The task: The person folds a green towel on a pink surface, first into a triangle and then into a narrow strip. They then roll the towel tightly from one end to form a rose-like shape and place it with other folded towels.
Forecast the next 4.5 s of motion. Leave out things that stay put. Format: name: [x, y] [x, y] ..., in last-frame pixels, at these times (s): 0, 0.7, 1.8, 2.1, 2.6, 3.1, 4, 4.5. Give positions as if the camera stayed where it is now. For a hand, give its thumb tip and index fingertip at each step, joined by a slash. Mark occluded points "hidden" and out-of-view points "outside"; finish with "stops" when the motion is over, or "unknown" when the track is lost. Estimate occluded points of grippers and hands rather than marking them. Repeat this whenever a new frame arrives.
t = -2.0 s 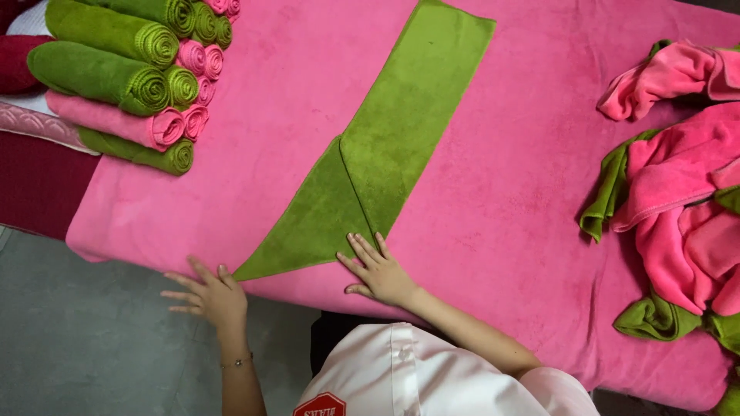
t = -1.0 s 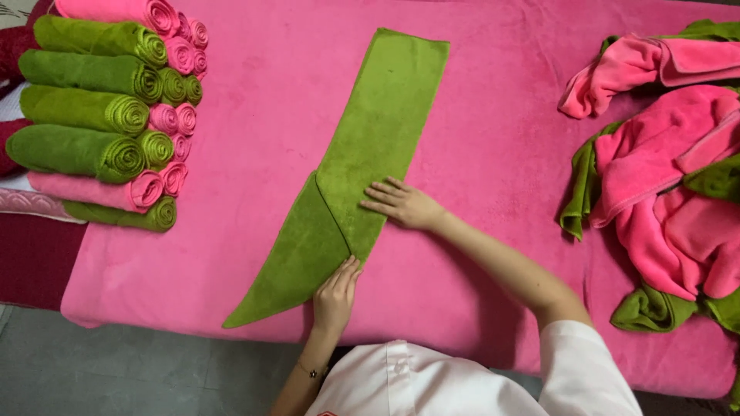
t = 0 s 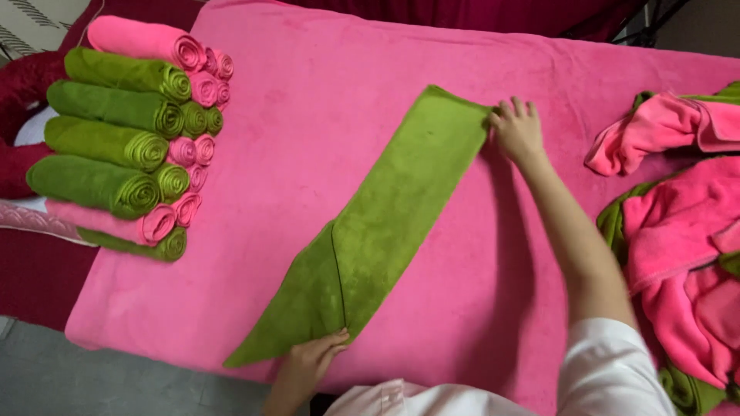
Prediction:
green towel: [376, 228] [436, 287] [402, 252] stops
left hand: [342, 352]/[348, 339] [286, 306]/[290, 299] [264, 349]/[256, 361] [257, 355]/[247, 373] [283, 312]/[253, 300] [368, 269]/[336, 241] [373, 273]/[330, 240] [372, 272]/[328, 240]
right hand: [492, 123]/[488, 117] [601, 183]/[592, 168] [458, 225]/[475, 201] [478, 219]/[498, 194] [402, 257]/[405, 226] [487, 208]/[504, 174] [435, 200]/[441, 168] [501, 165]/[520, 141]

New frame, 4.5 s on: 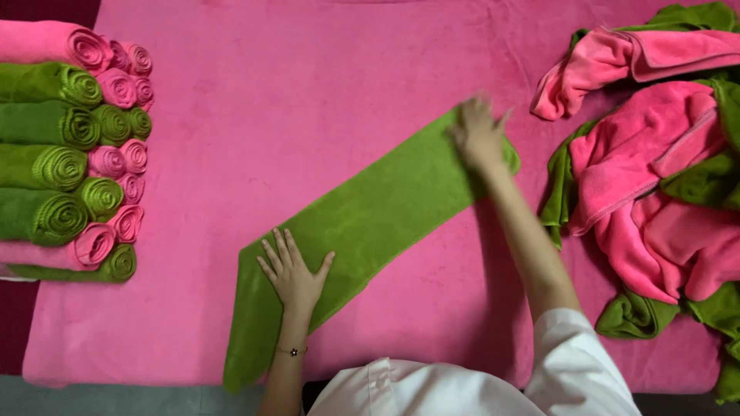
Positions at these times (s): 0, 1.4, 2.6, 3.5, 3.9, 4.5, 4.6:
green towel: [364, 229] [374, 227] [349, 247] [344, 253] stops
left hand: [335, 254]/[285, 230] [420, 172]/[404, 149] [438, 160]/[436, 155] [362, 194]/[366, 174] [422, 241]/[415, 218] [409, 249]/[419, 232] [419, 259]/[418, 236]
right hand: [448, 125]/[463, 98] [502, 164]/[514, 164] [429, 232]/[420, 226] [399, 253]/[395, 247] [454, 228]/[466, 209] [461, 203]/[456, 187] [457, 207]/[443, 189]

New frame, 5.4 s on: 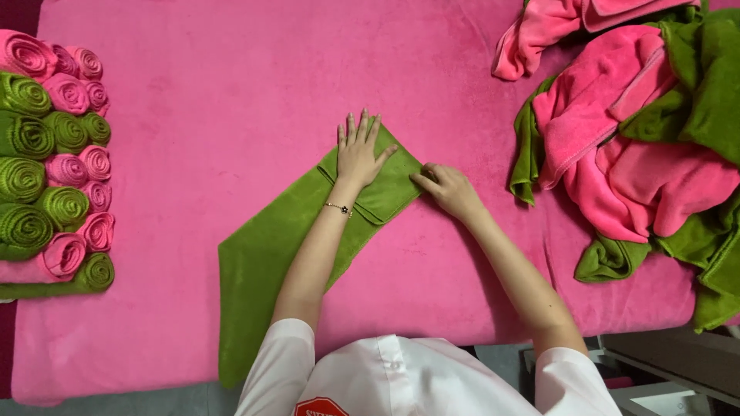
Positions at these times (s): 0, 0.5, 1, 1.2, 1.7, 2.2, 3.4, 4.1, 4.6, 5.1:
green towel: [312, 225] [314, 226] [322, 230] [319, 228] [321, 227] [326, 222] [339, 216] [337, 213] [339, 209] [335, 207]
left hand: [399, 146]/[379, 115] [386, 202]/[369, 165] [359, 173]/[351, 162] [387, 142]/[379, 152] [393, 135]/[372, 141] [363, 138]/[355, 126] [360, 129]/[358, 131] [361, 146]/[356, 131] [364, 133]/[365, 131] [349, 144]/[362, 127]
right hand: [427, 176]/[414, 175] [365, 207]/[362, 180] [427, 175]/[438, 163] [418, 178]/[434, 172] [419, 183]/[424, 176] [416, 190]/[411, 189] [419, 181]/[419, 179] [399, 187]/[415, 168] [406, 179]/[414, 165] [407, 179]/[407, 168]

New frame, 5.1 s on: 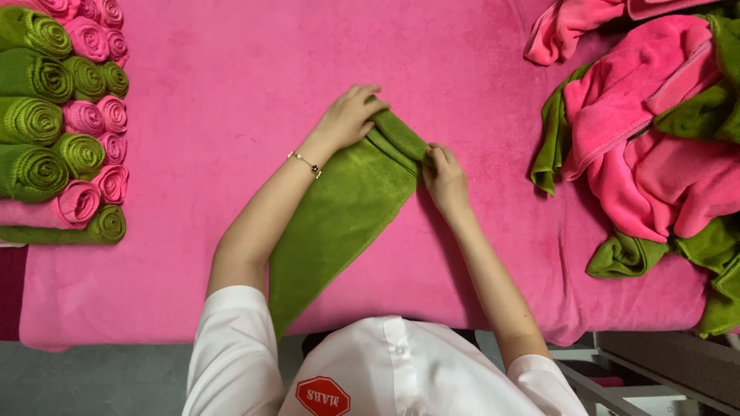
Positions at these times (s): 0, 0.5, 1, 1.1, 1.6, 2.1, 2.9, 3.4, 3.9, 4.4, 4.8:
green towel: [350, 187] [360, 176] [364, 181] [364, 183] [363, 185] [365, 185] [397, 169] [396, 167] [399, 166] [395, 167] [401, 170]
left hand: [369, 124]/[385, 107] [371, 124]/[355, 120] [378, 122]/[349, 111] [375, 126]/[346, 106] [378, 113]/[362, 111] [388, 108]/[366, 105] [419, 101]/[409, 90] [420, 104]/[407, 93] [423, 95]/[409, 94] [409, 106]/[402, 102] [421, 99]/[401, 106]
right hand: [425, 165]/[427, 154] [424, 162]/[424, 147] [422, 160]/[424, 147] [423, 161]/[425, 148] [426, 159]/[423, 150] [420, 167]/[426, 159] [459, 162]/[467, 146] [449, 163]/[457, 152] [455, 163]/[460, 143] [446, 164]/[449, 158] [442, 167]/[464, 145]

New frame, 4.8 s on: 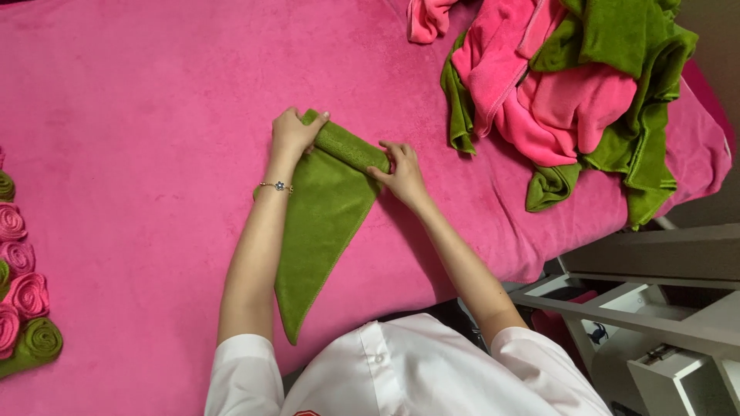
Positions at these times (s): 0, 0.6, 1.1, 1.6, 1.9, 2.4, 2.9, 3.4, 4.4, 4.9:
green towel: [331, 187] [324, 183] [318, 190] [330, 179] [338, 157] [339, 169] [344, 177] [341, 181] [342, 164] [349, 175]
left hand: [325, 116]/[308, 127] [307, 130]/[295, 123] [312, 153]/[291, 138] [311, 124]/[298, 128] [311, 117]/[297, 112] [306, 147]/[318, 101] [306, 165]/[321, 136] [309, 180]/[319, 146] [311, 162]/[318, 127] [310, 174]/[323, 150]
right hand: [368, 171]/[380, 144] [368, 172]/[369, 153] [359, 184]/[363, 168] [370, 169]/[373, 145] [376, 140]/[375, 118] [371, 163]/[371, 146] [373, 173]/[381, 142] [373, 184]/[375, 157] [368, 264]/[361, 253] [379, 287]/[369, 281]

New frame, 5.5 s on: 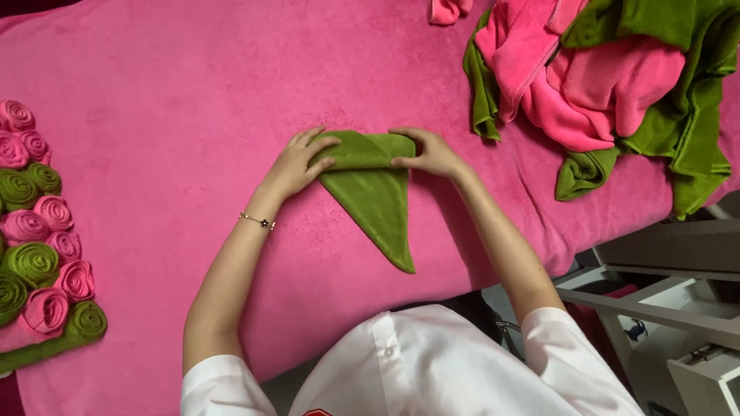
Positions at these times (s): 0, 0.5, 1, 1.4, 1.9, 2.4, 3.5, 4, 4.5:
green towel: [368, 165] [365, 167] [363, 179] [362, 167] [360, 161] [366, 167] [356, 166] [388, 162] [385, 160]
left hand: [334, 160]/[339, 138] [332, 176]/[327, 142] [328, 185]/[321, 167] [333, 186]/[325, 149] [340, 191]/[325, 157] [342, 194]/[337, 141] [389, 169]/[374, 137] [399, 179]/[365, 166] [391, 178]/[379, 174]
right hand: [391, 166]/[390, 132] [395, 175]/[391, 147] [396, 186]/[397, 151] [398, 170]/[393, 137] [396, 172]/[390, 148] [394, 176]/[389, 129] [408, 196]/[409, 198] [401, 192]/[408, 186] [397, 195]/[400, 192]

